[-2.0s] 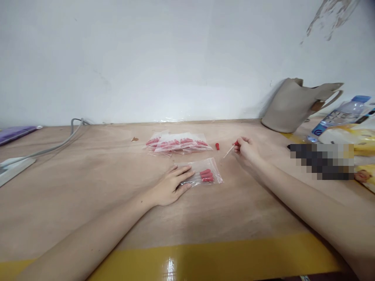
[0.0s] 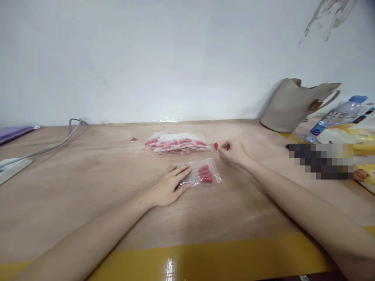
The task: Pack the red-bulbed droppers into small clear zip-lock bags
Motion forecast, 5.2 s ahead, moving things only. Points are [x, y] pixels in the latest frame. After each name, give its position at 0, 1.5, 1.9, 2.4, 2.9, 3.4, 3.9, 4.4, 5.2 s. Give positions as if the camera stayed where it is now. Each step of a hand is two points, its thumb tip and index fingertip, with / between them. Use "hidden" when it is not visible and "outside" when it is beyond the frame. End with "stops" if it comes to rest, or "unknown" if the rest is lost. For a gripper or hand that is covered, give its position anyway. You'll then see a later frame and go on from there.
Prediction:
red-bulbed dropper: [216, 148] [214, 162] [204, 165] hidden hidden hidden hidden hidden hidden
left hand: [190, 185]/[193, 169] [190, 186]/[192, 168] [190, 185]/[192, 167] [189, 185]/[195, 168] [182, 171]/[190, 164] [193, 181]/[199, 170] [194, 183]/[197, 182] [204, 176]/[204, 176] [175, 176]/[175, 177]
right hand: [218, 151]/[221, 151] [214, 165]/[218, 161] [207, 164]/[208, 162] [206, 165]/[200, 168] [222, 176]/[215, 175] [217, 181]/[210, 182] [211, 175]/[212, 179] [206, 175]/[206, 174] [218, 171]/[219, 173]

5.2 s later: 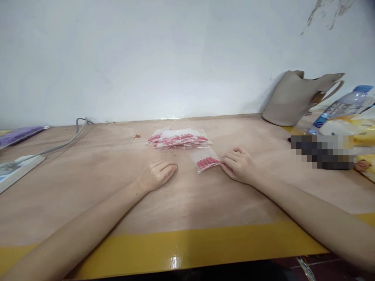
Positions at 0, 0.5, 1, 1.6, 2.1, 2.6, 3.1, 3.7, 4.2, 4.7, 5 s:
clear zip-lock bag of droppers: [205, 160] [229, 152] [227, 139] [229, 139] [229, 139] [229, 139] [229, 139] [229, 139] [229, 139] hidden hidden
clear zip-lock bag of droppers: hidden hidden hidden [186, 140] [192, 145] [192, 144] [195, 144] [199, 146] [228, 137] stops
clear zip-lock bag of droppers: hidden hidden hidden hidden hidden hidden hidden hidden [170, 143] [184, 142] [194, 142]
pile of bagged droppers: [179, 139] [179, 139] [177, 139] [150, 141] stops
left hand: [177, 169]/[178, 170] [191, 149]/[197, 137] [188, 146]/[189, 136] [164, 149]/[168, 140] [196, 160]/[197, 156] [203, 153]/[203, 155] [193, 153]/[191, 156] [189, 156]/[187, 156] [164, 145]/[165, 144] [187, 145]/[191, 144] [204, 152]/[204, 146]
right hand: [219, 164]/[220, 166] [248, 149]/[248, 151] [232, 143]/[235, 142] [200, 144]/[198, 147] [210, 151]/[208, 156] [208, 150]/[208, 154] [210, 150]/[210, 153] [206, 152]/[204, 153] [242, 139]/[238, 142] [228, 147]/[227, 144] [208, 149]/[209, 148]

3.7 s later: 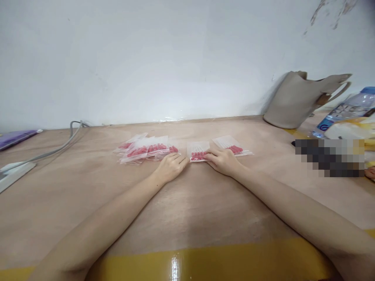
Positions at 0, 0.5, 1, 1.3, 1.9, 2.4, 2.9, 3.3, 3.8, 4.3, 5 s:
clear zip-lock bag of droppers: [199, 151] [230, 142] [231, 144] [233, 144] [233, 144] [233, 144] [233, 144] [233, 144] [233, 144] hidden hidden
clear zip-lock bag of droppers: hidden [168, 147] [184, 147] [194, 147] [196, 148] [196, 147] [197, 148] [197, 149] [204, 143] [231, 142] [233, 142]
clear zip-lock bag of droppers: hidden hidden hidden [170, 147] [170, 147] [170, 147] [170, 147] [170, 147] [169, 149] [184, 148] [189, 149]
left hand: [189, 161]/[187, 162] [163, 151]/[163, 149] [186, 150]/[191, 149] [205, 157]/[205, 151] [190, 159]/[189, 160] [205, 156]/[204, 158] [195, 156]/[192, 159] [186, 157]/[185, 159] [179, 155]/[179, 147] [188, 155]/[192, 153] [190, 160]/[190, 156]
right hand: [207, 157]/[205, 158] [244, 144]/[240, 146] [230, 152]/[228, 149] [208, 154]/[210, 153] [212, 153]/[214, 156] [209, 155]/[212, 159] [213, 154]/[213, 158] [213, 154]/[215, 158] [218, 144]/[213, 146] [251, 151]/[246, 148] [204, 152]/[207, 157]

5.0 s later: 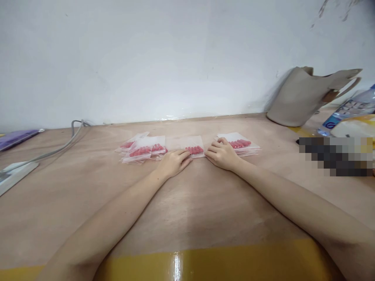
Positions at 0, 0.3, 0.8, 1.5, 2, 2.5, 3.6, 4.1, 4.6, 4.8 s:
clear zip-lock bag of droppers: [192, 148] [191, 146] [193, 146] [196, 148] [208, 145] [221, 141] stops
clear zip-lock bag of droppers: hidden hidden hidden [156, 145] [156, 145] [155, 144] [194, 149] stops
left hand: [192, 159]/[192, 154] [201, 155]/[202, 155] [198, 154]/[197, 156] [186, 157]/[185, 158] [163, 166]/[161, 138] [150, 147]/[154, 141] [195, 163]/[198, 157] [204, 157]/[202, 159] [192, 158]/[190, 160] [186, 158]/[183, 160]
right hand: [207, 151]/[209, 155] [205, 152]/[209, 155] [207, 152]/[210, 156] [208, 152]/[202, 152] [213, 150]/[205, 146] [226, 148]/[218, 143] [210, 154]/[210, 158] [208, 156]/[208, 158] [210, 156]/[212, 159] [210, 156]/[212, 160]

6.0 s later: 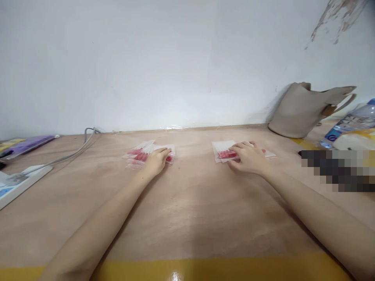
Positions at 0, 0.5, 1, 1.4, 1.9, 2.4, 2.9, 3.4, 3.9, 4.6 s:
clear zip-lock bag of droppers: [163, 152] [192, 155] [195, 157] [194, 155] [196, 157] [194, 156] [231, 147] [243, 150] stops
clear zip-lock bag of droppers: hidden [162, 155] [162, 155] [162, 155] [162, 155] [162, 155] [164, 157] [191, 156] stops
left hand: [169, 153]/[173, 152] [201, 164]/[202, 157] [199, 171]/[198, 167] [204, 165]/[203, 168] [188, 166]/[186, 168] [189, 170]/[186, 164] [169, 166]/[174, 158] [202, 169]/[201, 159] [190, 171]/[194, 166] [203, 166]/[203, 167]
right hand: [230, 159]/[228, 152] [204, 162]/[204, 161] [208, 164]/[209, 168] [206, 165]/[208, 167] [210, 164]/[212, 168] [202, 161]/[199, 160] [247, 150]/[243, 149] [213, 165]/[211, 159] [205, 162]/[204, 164] [205, 163]/[205, 165]

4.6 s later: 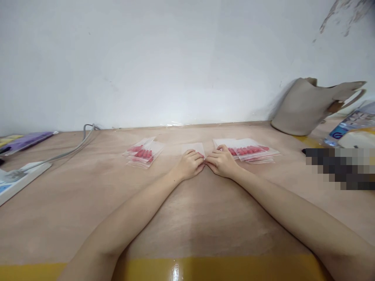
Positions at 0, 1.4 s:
left hand: [205, 164]/[204, 164] [184, 163]/[183, 160]

